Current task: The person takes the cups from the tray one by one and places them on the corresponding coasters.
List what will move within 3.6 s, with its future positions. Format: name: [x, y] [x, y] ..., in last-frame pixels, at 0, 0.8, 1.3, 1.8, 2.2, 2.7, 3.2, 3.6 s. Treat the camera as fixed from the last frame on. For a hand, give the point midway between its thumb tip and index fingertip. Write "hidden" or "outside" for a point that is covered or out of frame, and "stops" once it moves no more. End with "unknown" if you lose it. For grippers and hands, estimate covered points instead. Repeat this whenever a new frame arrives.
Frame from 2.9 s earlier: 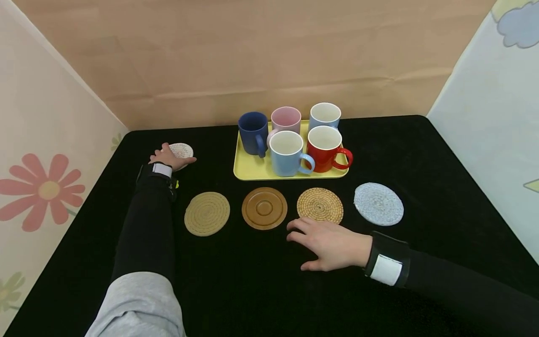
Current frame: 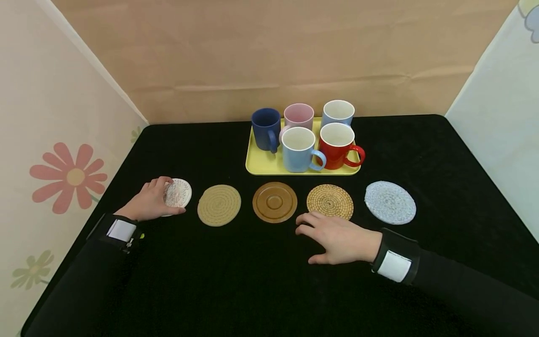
white speckled woven coaster: [174, 196] [168, 205] [167, 206] stops
left hand: [178, 196] [173, 205] [172, 208] [172, 208] [173, 208] [184, 187] [231, 159] unknown
right hand: [307, 252] [308, 252] [308, 252] [308, 252] [307, 251] [317, 231] [369, 175] unknown

